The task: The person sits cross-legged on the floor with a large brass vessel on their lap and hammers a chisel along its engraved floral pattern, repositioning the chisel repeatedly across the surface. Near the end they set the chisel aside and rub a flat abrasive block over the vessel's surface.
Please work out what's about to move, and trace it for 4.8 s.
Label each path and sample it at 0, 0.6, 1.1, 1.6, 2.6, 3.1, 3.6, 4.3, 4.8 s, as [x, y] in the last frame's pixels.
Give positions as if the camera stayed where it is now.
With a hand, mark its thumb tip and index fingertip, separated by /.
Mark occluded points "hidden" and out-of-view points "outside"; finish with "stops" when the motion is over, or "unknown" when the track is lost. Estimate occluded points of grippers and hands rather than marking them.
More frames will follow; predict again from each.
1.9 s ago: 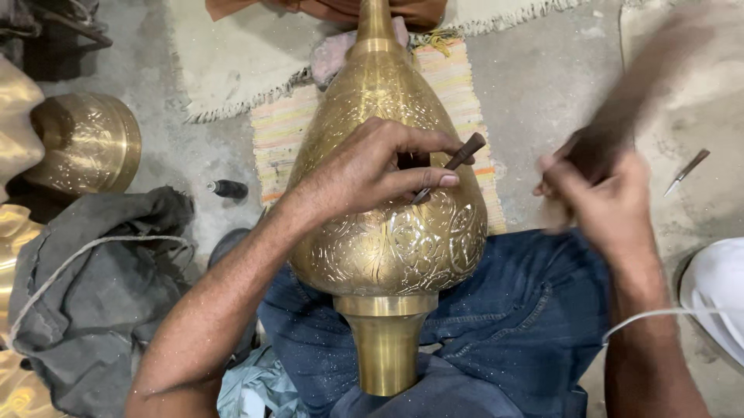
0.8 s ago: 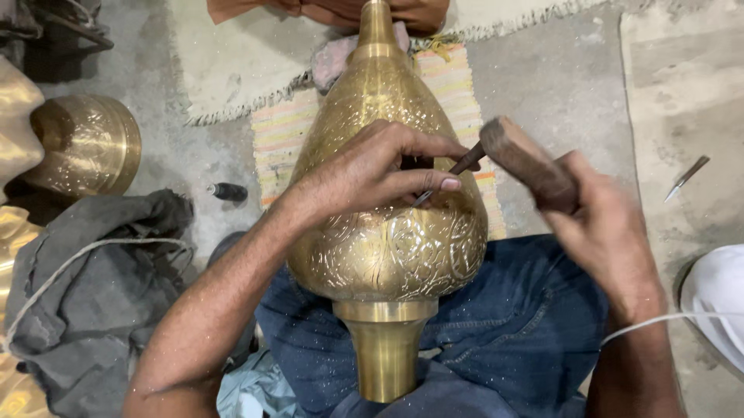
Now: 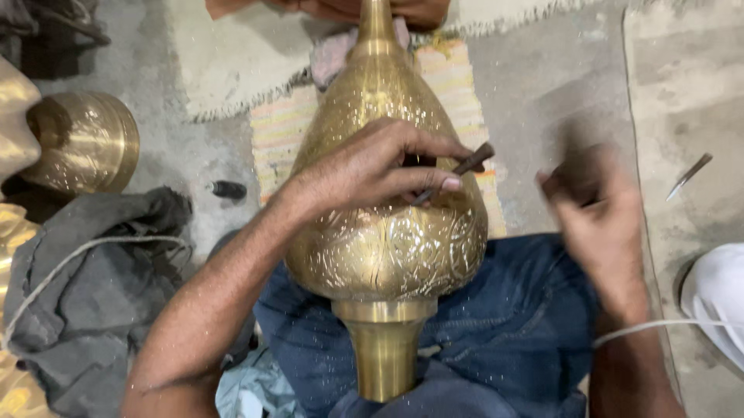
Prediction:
dark metal chisel: [457, 172] [456, 171] [453, 174] [398, 153] [406, 162] stops
wooden mallet stick: [578, 163] [568, 161] [530, 161] [469, 137] [479, 98] [514, 70] [494, 64] [536, 78] [518, 101]
left hand: [452, 191]/[468, 162] [453, 187]/[467, 157] [449, 186]/[464, 155] [409, 178]/[396, 141] [413, 187]/[400, 153] [413, 186]/[400, 150] [416, 184]/[402, 144] [416, 183]/[404, 148] [415, 185]/[406, 149]
right hand: [542, 180]/[552, 178] [532, 196]/[547, 183] [530, 198]/[545, 182] [492, 155]/[487, 133] [501, 132]/[500, 99] [490, 130]/[494, 96] [506, 100]/[521, 78] [504, 128]/[509, 102] [504, 147]/[512, 117]

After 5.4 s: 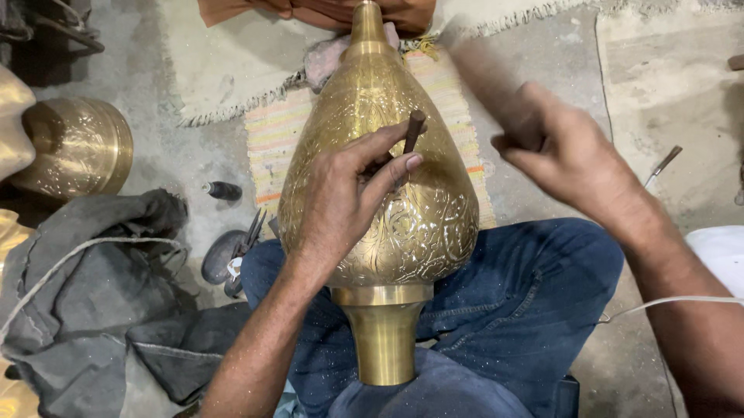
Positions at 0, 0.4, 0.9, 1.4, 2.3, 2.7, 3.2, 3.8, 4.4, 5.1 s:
dark metal chisel: [409, 144] [239, 165] [267, 197] [339, 182] [386, 164] stops
wooden mallet stick: [505, 100] [494, 159] [474, 166] [453, 155] [436, 88] [452, 44] [444, 101] [454, 64] [435, 102] [443, 105]
left hand: [417, 162]/[405, 127] [256, 160]/[261, 152] [274, 200]/[285, 198] [362, 189]/[351, 163] [394, 177]/[383, 160] [394, 180]/[384, 159] [397, 180]/[387, 161] stops
right hand: [507, 149]/[518, 132] [484, 197]/[493, 186] [458, 202]/[478, 194] [474, 177]/[488, 159] [474, 104]/[471, 67] [475, 98]/[480, 55] [495, 111]/[485, 71] [486, 104]/[483, 78] [486, 105]/[484, 75] [502, 107]/[494, 76]

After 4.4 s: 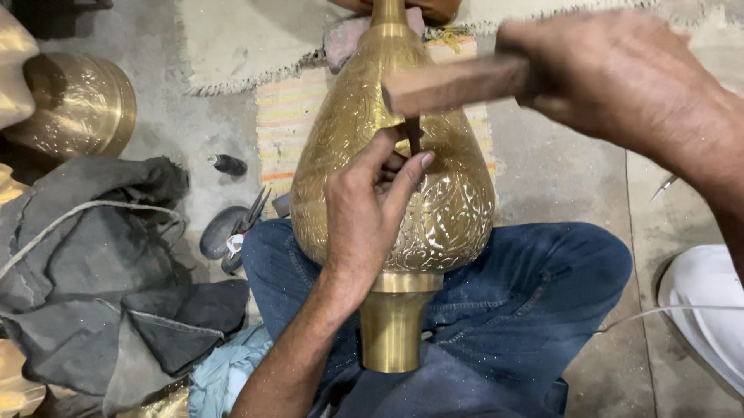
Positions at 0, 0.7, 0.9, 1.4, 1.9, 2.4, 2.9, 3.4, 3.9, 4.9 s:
wooden mallet stick: [471, 84] [477, 88] [536, 25] [489, 60] [470, 86] [468, 91] [478, 73] [498, 43] [525, 38] [506, 54]
right hand: [524, 91]/[527, 58] [538, 95]/[536, 61] [514, 79]/[521, 57] [515, 103]/[519, 72] [523, 92]/[531, 60] [525, 100]/[525, 64] [514, 96]/[507, 54] [502, 95]/[510, 42] [506, 99]/[513, 41] [513, 113]/[511, 72]

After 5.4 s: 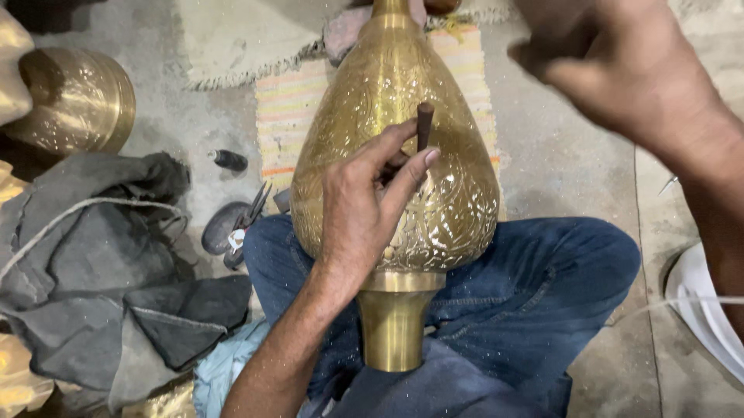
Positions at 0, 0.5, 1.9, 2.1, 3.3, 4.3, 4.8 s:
dark metal chisel: [423, 136] [425, 139] [414, 150] stops
wooden mallet stick: [556, 21] [539, 51] [468, 87] [507, 22] [481, 98] [563, 45] [522, 42]
left hand: [428, 158]/[418, 133] [432, 162]/[418, 128] [427, 173]/[409, 148] [428, 173]/[411, 144] [430, 173]/[415, 140] [426, 181]/[414, 148] [425, 178]/[413, 146]
right hand: [521, 71]/[545, 60] [517, 115]/[528, 72] [530, 82]/[546, 58] [519, 83]/[527, 59] [537, 100]/[534, 67] [505, 81]/[528, 56] [520, 107]/[528, 61]

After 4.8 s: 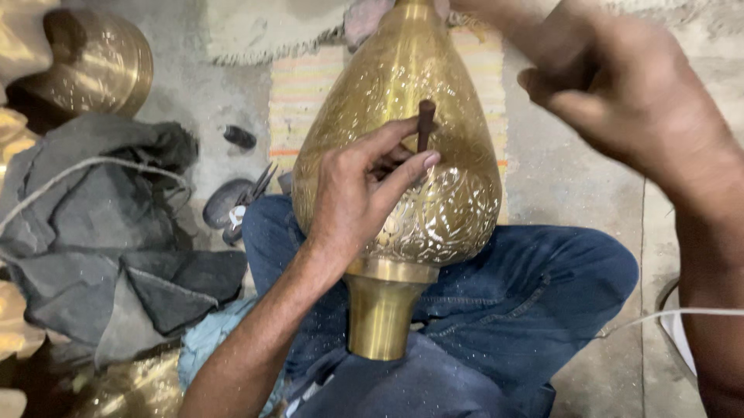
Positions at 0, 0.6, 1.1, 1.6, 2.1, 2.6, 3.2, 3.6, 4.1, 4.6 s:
wooden mallet stick: [535, 33] [491, 90] [491, 88] [499, 70] [523, 45] [537, 48] [558, 28] [537, 37] [544, 43] [557, 42]
right hand: [527, 98]/[539, 53] [529, 111]/[535, 68] [536, 109]/[542, 69] [526, 110]/[544, 76] [512, 108]/[522, 67] [503, 109]/[512, 74] [533, 70]/[557, 34] [516, 93]/[538, 66] [518, 99]/[525, 57] [520, 97]/[536, 71]

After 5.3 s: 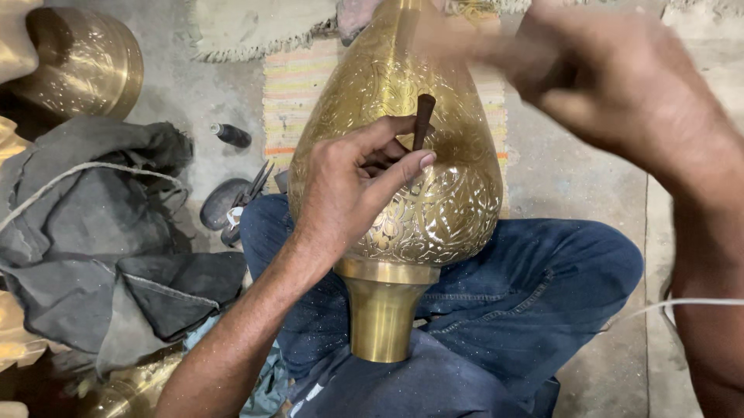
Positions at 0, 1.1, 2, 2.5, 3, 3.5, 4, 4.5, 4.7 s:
wooden mallet stick: [494, 51] [520, 53] [542, 44] [547, 49] [525, 42] [484, 88] [480, 85] [475, 80] [474, 88]
right hand: [511, 92]/[526, 45] [540, 101]/[551, 63] [510, 106]/[517, 65] [512, 112]/[523, 79] [520, 111]/[530, 73] [515, 112]/[532, 83] [510, 111]/[519, 79] [511, 99]/[514, 70] [516, 115]/[511, 83]

